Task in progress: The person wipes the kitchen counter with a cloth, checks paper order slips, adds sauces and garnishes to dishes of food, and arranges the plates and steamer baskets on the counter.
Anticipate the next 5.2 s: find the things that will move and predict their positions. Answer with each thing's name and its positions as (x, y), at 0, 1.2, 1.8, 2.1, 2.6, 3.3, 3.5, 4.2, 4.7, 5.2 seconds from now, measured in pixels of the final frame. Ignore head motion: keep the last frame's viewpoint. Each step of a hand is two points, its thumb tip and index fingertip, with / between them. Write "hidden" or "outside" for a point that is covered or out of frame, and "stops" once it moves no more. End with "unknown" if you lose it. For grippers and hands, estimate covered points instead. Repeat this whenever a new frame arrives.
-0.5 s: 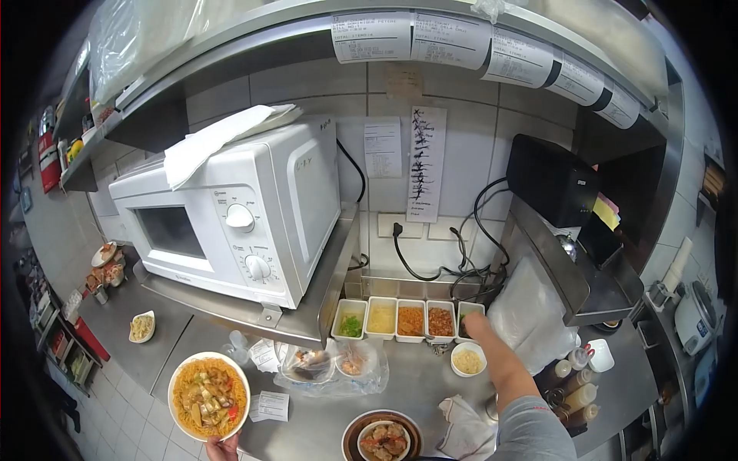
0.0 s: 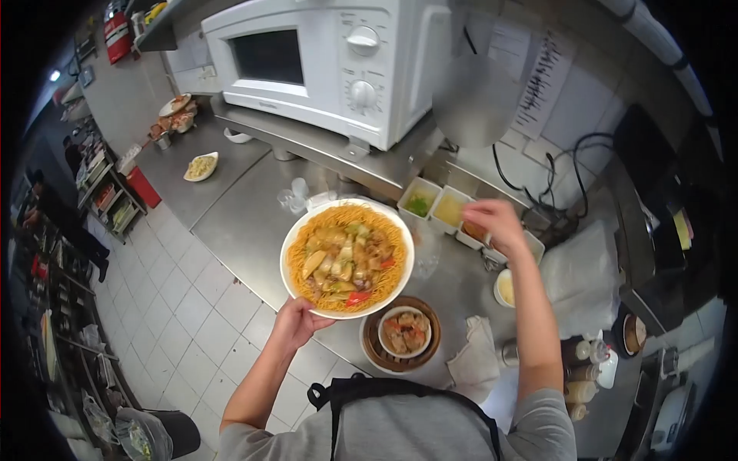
white plate of crispy noodles with stir-fry: (347, 258) (551, 402) (603, 450) (603, 440) (606, 422) (611, 416) stops
bamboo steamer with bowl of pork ribs on white plate: (401, 334) (401, 334) (401, 334) (401, 334) (401, 334) (395, 331) (399, 334) (451, 375) outside outside
left hand: (310, 304)/(317, 283) (515, 406)/(523, 397) (624, 432)/(618, 411) (634, 399)/(638, 383) (418, 280)/(406, 255) (343, 305)/(355, 304) (357, 305)/(374, 308) (417, 346)/(412, 326) outside/(572, 451) (590, 441)/(581, 430)
right hand: (468, 216)/(466, 212) (610, 426)/(594, 408) outside outside/(601, 460) (603, 448)/(601, 441) (592, 441)/(581, 431) (471, 381)/(464, 368) (477, 396)/(484, 379) outside outside

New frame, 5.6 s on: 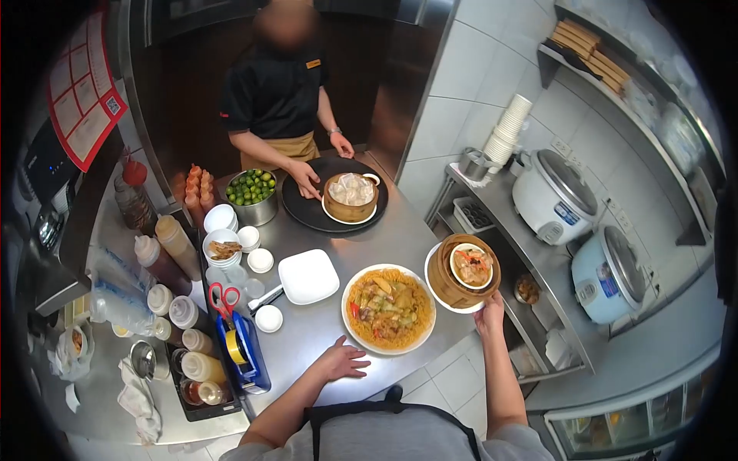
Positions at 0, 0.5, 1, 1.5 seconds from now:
bamboo steamer with bowl of pork ribs on white plate: (465, 272) (418, 241) (404, 237) (404, 237)
left hand: (357, 349)/(343, 338) (352, 353)/(337, 349) (367, 355)/(350, 354) (336, 375)/(318, 368)
right hand: (485, 290)/(485, 282) (440, 240)/(436, 235) (416, 202)/(414, 191) (303, 276)/(290, 278)

